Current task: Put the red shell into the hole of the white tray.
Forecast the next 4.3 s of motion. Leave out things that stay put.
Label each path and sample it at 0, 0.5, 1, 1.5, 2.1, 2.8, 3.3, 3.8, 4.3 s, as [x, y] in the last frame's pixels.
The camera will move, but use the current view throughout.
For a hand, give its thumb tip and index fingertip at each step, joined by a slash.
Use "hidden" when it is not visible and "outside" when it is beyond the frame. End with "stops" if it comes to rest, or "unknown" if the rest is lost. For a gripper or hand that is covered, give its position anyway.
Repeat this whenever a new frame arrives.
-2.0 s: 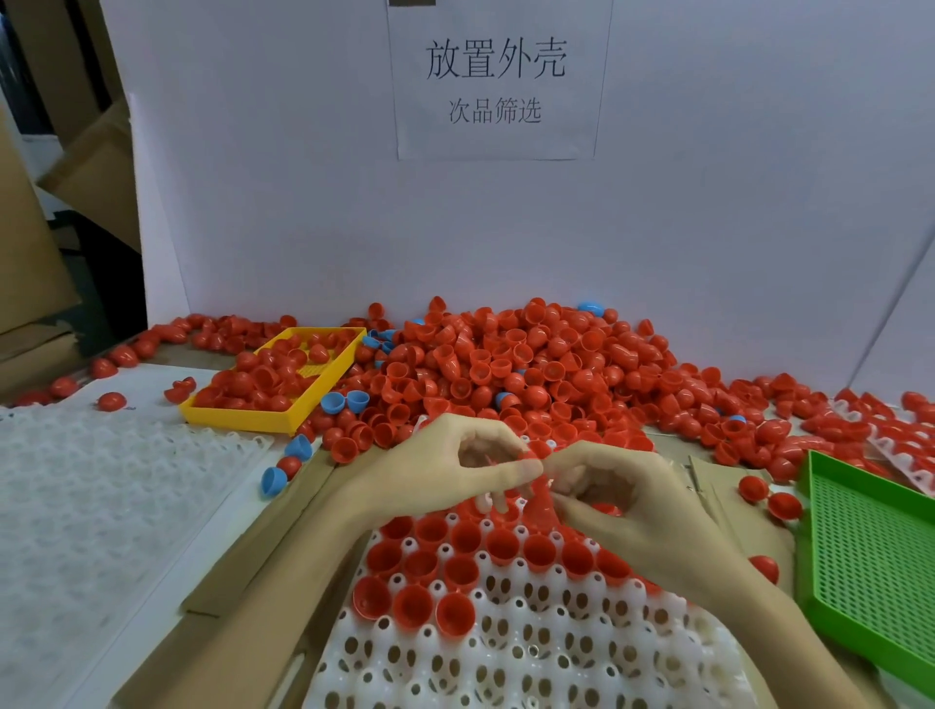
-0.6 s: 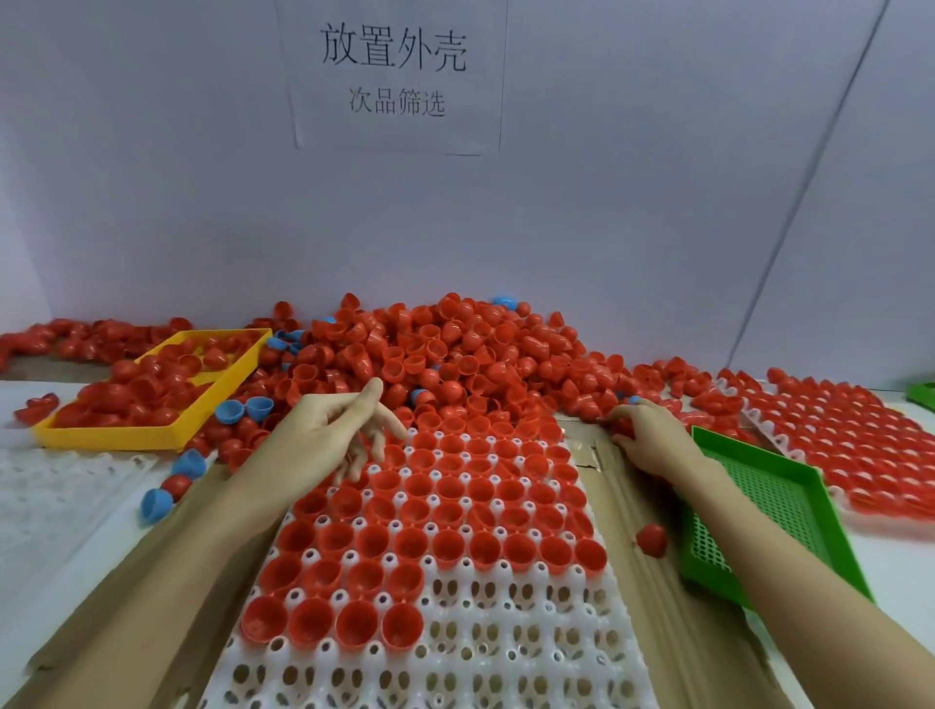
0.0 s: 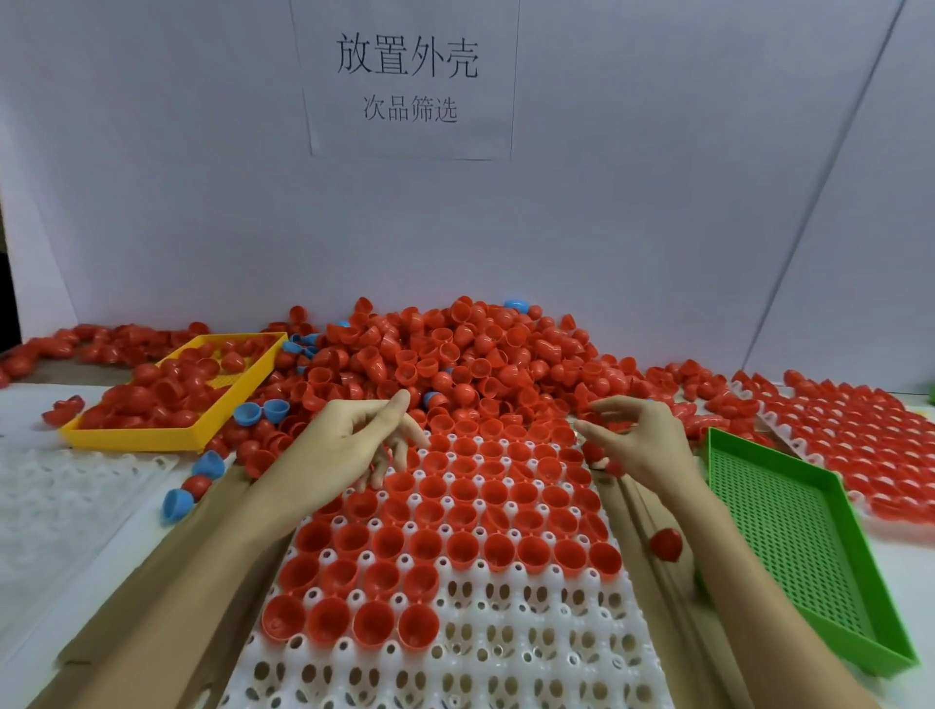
red double-cup shell: [584, 412] [546, 436] [472, 454] [487, 478] [458, 616] [458, 608] stops
red double-cup shell: hidden hidden hidden hidden hidden [616, 409] [609, 412] [544, 432] [486, 444]
left hand: [407, 389]/[432, 439] [445, 420]/[457, 456] [464, 468]/[465, 443] [488, 470]/[475, 434] [381, 362]/[398, 397] [383, 369]/[398, 403] [391, 376]/[405, 410] [472, 447]/[478, 433] [494, 473]/[493, 414]
right hand: [575, 421]/[588, 408] [556, 447]/[548, 422] [498, 471]/[480, 443] [491, 490]/[491, 488] [445, 610]/[450, 603] [625, 431]/[612, 409] [605, 427]/[606, 411] [550, 451]/[555, 436] [499, 460]/[500, 431]

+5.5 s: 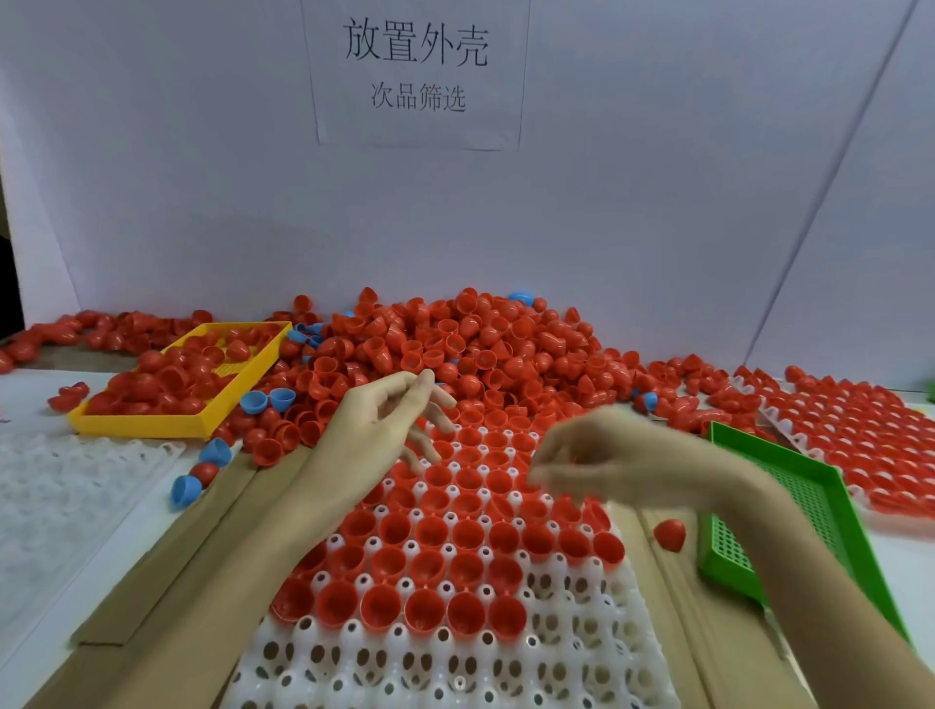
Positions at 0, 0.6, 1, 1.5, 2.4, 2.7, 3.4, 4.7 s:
red double-cup shell: hidden [598, 389] [513, 432] [522, 414] [523, 423] [543, 459] [549, 602] [547, 600]
left hand: [429, 371]/[453, 403] [433, 388]/[448, 416] [519, 478]/[509, 430] [486, 447]/[487, 423] [231, 410]/[190, 385] [299, 384]/[276, 358] [420, 420]/[424, 414] [444, 440]/[445, 441]
right hand: [532, 476]/[533, 486] [586, 391]/[601, 386] [512, 434]/[502, 423] [536, 411]/[518, 394] [528, 434]/[510, 419] [545, 473]/[540, 465] [537, 598]/[535, 576] [648, 445]/[639, 434]

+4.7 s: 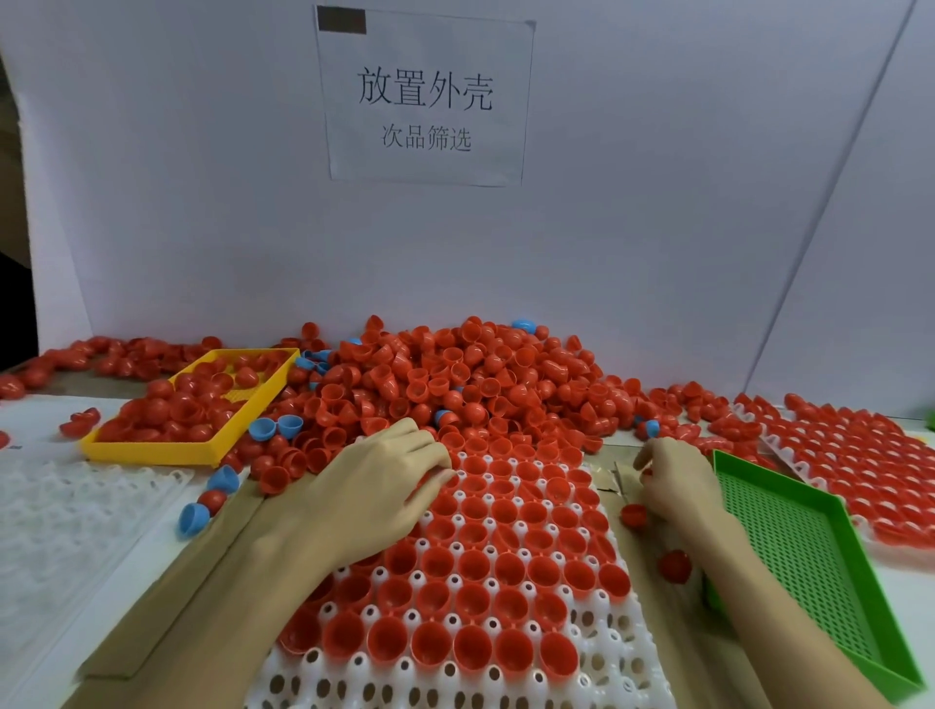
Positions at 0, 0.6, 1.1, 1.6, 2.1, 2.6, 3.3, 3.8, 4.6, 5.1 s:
red double-cup shell: [643, 471] [581, 482] [531, 509] [530, 509] [600, 639] stops
red plastic shell: hidden hidden hidden hidden hidden hidden [587, 427] [554, 437] [515, 475] [618, 608]
left hand: [451, 469]/[452, 470] [499, 505]/[505, 493] [539, 535]/[547, 507] [542, 536]/[544, 472] [511, 506]/[509, 468] [489, 492]/[495, 464] [481, 487]/[481, 469] [495, 474]/[494, 458] [529, 503]/[531, 424] [532, 505]/[519, 464]
right hand: [652, 473]/[642, 462] [570, 460]/[567, 450] [535, 467]/[535, 472] [526, 513]/[521, 501] [597, 640]/[589, 628] [597, 531]/[592, 537] [584, 438]/[594, 430] [550, 459]/[555, 446] [526, 484]/[526, 481] [618, 603]/[619, 599]

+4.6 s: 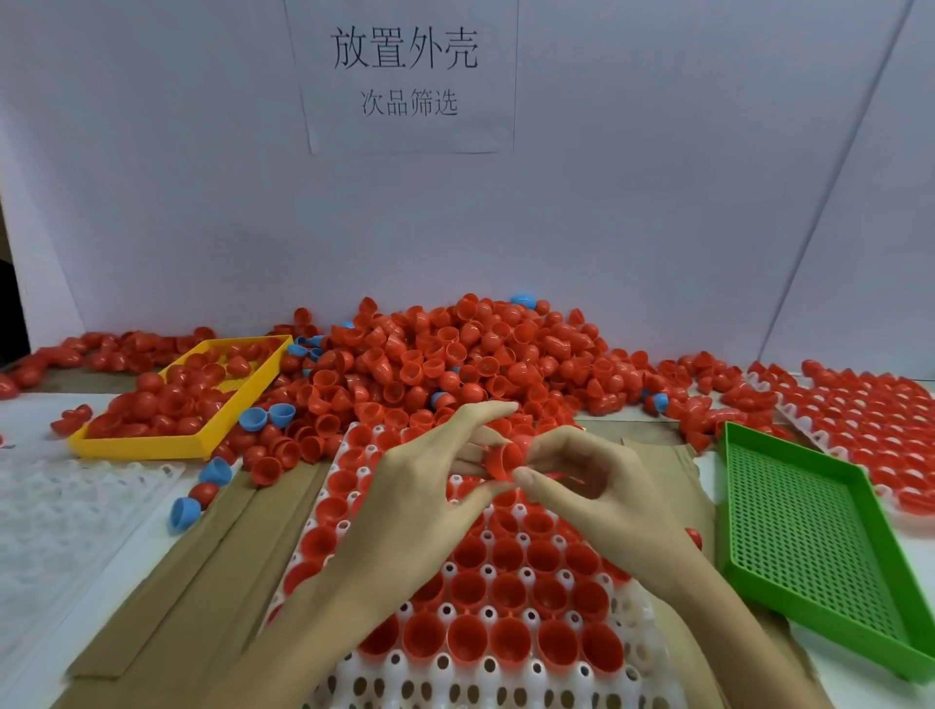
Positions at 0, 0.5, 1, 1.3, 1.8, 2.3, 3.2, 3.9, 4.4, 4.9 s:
red plastic shell: [507, 458] [621, 594] [633, 593] [500, 473] hidden hidden hidden hidden hidden hidden
red plastic shell: hidden hidden hidden hidden hidden hidden [583, 405] [367, 384] hidden hidden
left hand: [523, 487]/[521, 403] [525, 489]/[512, 446] [526, 491]/[522, 471] [546, 503]/[534, 441] [249, 390]/[254, 408] [432, 420]/[434, 429] [437, 431]/[436, 432] [377, 392]/[379, 357] [312, 400]/[301, 379] [362, 419]/[356, 414]
right hand: [519, 467]/[520, 464] [620, 589]/[622, 585] [631, 594]/[637, 588] [506, 469]/[512, 467] [553, 420]/[539, 442] [572, 400]/[563, 399] [585, 406]/[583, 402] [478, 395]/[463, 395] [559, 390]/[545, 378] [524, 388]/[523, 378]

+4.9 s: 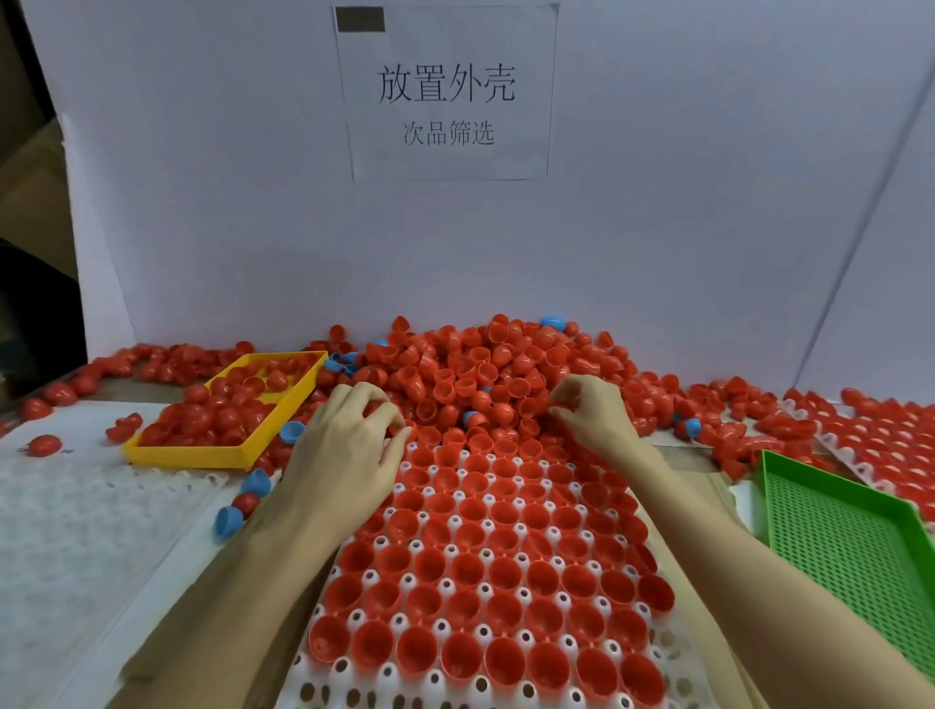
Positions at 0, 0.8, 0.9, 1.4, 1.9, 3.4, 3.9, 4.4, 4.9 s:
red double-cup shell: [552, 409] [489, 443] [485, 440] [514, 439] [540, 476] [459, 436] [642, 540] [682, 666] [680, 666]
left hand: [400, 436]/[394, 431] [490, 452]/[487, 428] [487, 449]/[483, 424] [523, 462]/[537, 466] [536, 480]/[559, 504] [457, 422]/[473, 448] [439, 404]/[467, 429] [435, 401]/[469, 436] [440, 412]/[470, 443]
right hand: [555, 409]/[554, 399] [514, 419]/[491, 415] [508, 427]/[489, 416] [587, 469]/[572, 440] [568, 498]/[566, 478] [470, 443]/[472, 423] [648, 541]/[638, 538] [675, 674]/[669, 661] [680, 677]/[668, 657]

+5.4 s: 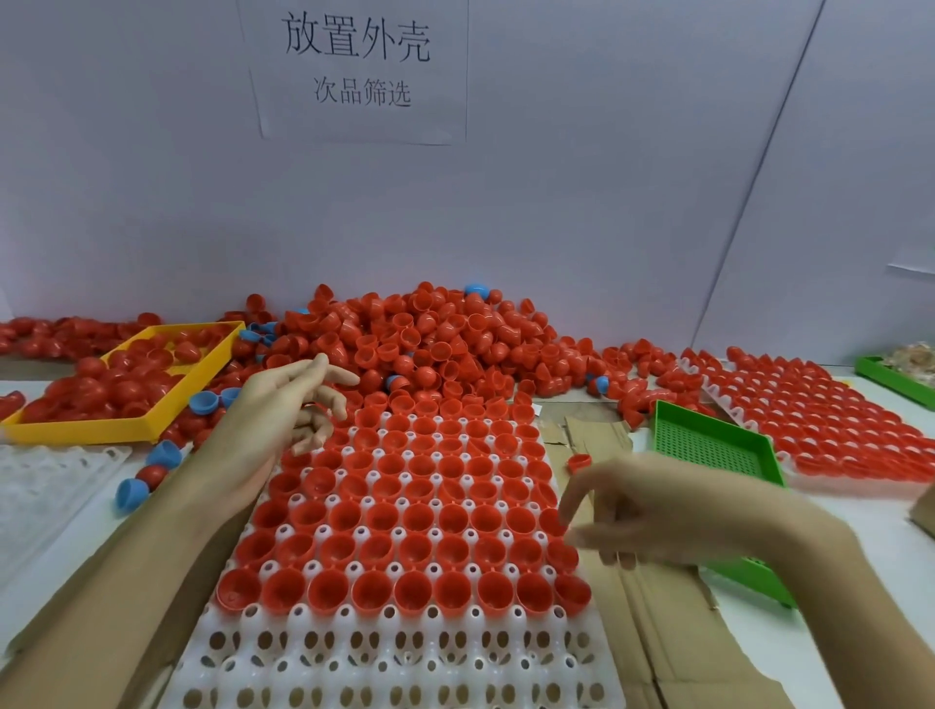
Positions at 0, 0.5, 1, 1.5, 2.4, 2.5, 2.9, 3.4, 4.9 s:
red double-cup shell: hidden hidden hidden [548, 392] [511, 385] [487, 392] [442, 422] [418, 415] [384, 450]
red plastic shell: hidden hidden hidden hidden hidden hidden [455, 402] [531, 371] hidden
left hand: [326, 356]/[359, 383] [301, 355]/[333, 379] [300, 352]/[333, 376] [306, 354]/[338, 378] [417, 411]/[421, 401] [450, 432]/[444, 402] [450, 436]/[450, 392] [414, 419]/[428, 388] [360, 364]/[377, 388]
right hand: [564, 541]/[559, 535] [566, 397]/[517, 367] [580, 386]/[555, 354] [557, 398]/[544, 395] [515, 406]/[516, 375] [495, 417]/[495, 382] [465, 437]/[458, 404] [533, 396]/[539, 369] [401, 464]/[390, 445]

